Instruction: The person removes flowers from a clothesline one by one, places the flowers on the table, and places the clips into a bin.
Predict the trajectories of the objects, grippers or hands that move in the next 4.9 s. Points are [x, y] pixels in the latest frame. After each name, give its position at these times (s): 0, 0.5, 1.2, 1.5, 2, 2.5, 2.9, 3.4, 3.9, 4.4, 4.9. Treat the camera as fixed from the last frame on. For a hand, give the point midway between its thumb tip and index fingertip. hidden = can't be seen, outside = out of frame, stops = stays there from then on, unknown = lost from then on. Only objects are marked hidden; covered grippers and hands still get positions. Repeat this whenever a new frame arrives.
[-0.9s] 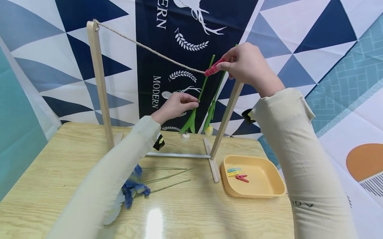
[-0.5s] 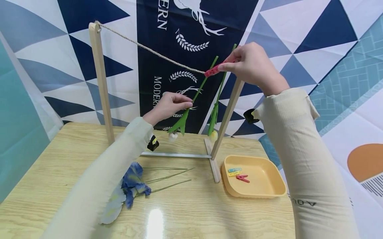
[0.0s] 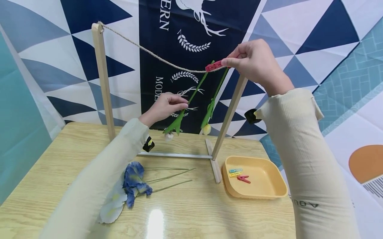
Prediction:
white tulip: [185, 110] [173, 116] [155, 142] [150, 150] [150, 156] [148, 159] [149, 161] [148, 163] [149, 162] [154, 164] [154, 164]
red clothespin: [216, 66] [217, 60] [224, 78] [235, 104] [247, 151] [239, 165] [234, 166] stops
left hand: [193, 105] [182, 113] [167, 140] [162, 149] [162, 157] [162, 160] [163, 163] [162, 164] [163, 160] [175, 141] [202, 121]
right hand: [230, 62] [231, 58] [241, 78] [251, 104] [259, 151] [249, 165] [245, 166] [242, 167] [249, 155] [267, 118] [261, 58]

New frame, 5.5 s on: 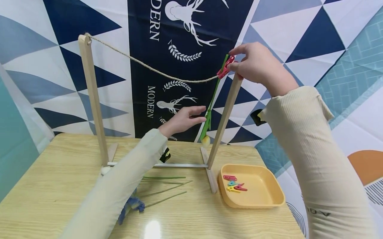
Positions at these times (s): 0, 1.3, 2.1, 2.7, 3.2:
yellow tulip: [211, 108] [205, 108] [169, 127] [156, 140] [152, 161]
red clothespin: [226, 67] [226, 68] [257, 67] [257, 146] [241, 178]
left hand: [212, 113] [215, 102] [180, 121] [170, 137] [167, 159]
right hand: [235, 58] [239, 62] [274, 68] [269, 145] [251, 177]

